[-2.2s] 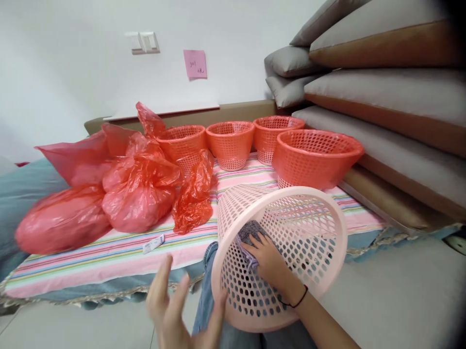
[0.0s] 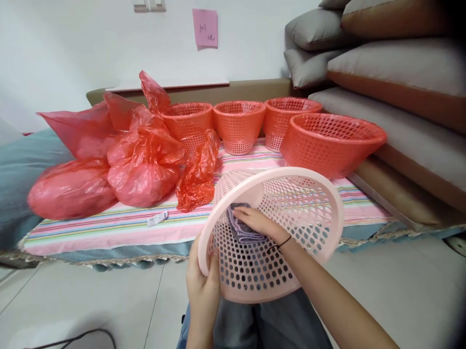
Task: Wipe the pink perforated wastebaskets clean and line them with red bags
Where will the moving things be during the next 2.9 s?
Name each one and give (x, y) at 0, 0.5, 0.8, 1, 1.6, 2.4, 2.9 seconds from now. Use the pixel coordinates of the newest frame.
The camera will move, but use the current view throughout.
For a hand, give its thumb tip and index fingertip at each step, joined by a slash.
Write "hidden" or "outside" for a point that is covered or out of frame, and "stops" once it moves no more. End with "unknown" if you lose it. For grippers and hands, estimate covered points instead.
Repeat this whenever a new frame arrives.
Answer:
pale pink perforated wastebasket: (268, 233) (268, 231) (272, 237) (266, 236) (269, 230) (261, 174) (262, 173)
gray and purple cleaning cloth: (245, 225) (242, 229) (246, 244) (254, 273) (252, 270) (250, 187) (246, 191)
left hand: (216, 246)/(205, 229) (217, 244)/(207, 231) (223, 252)/(215, 234) (213, 252)/(203, 242) (218, 242)/(213, 228) (228, 175)/(225, 170) (228, 184)/(229, 175)
right hand: (232, 214)/(229, 216) (230, 225)/(231, 212) (234, 241)/(231, 228) (246, 272)/(233, 250) (250, 278)/(238, 246) (243, 182)/(240, 174) (240, 184)/(240, 179)

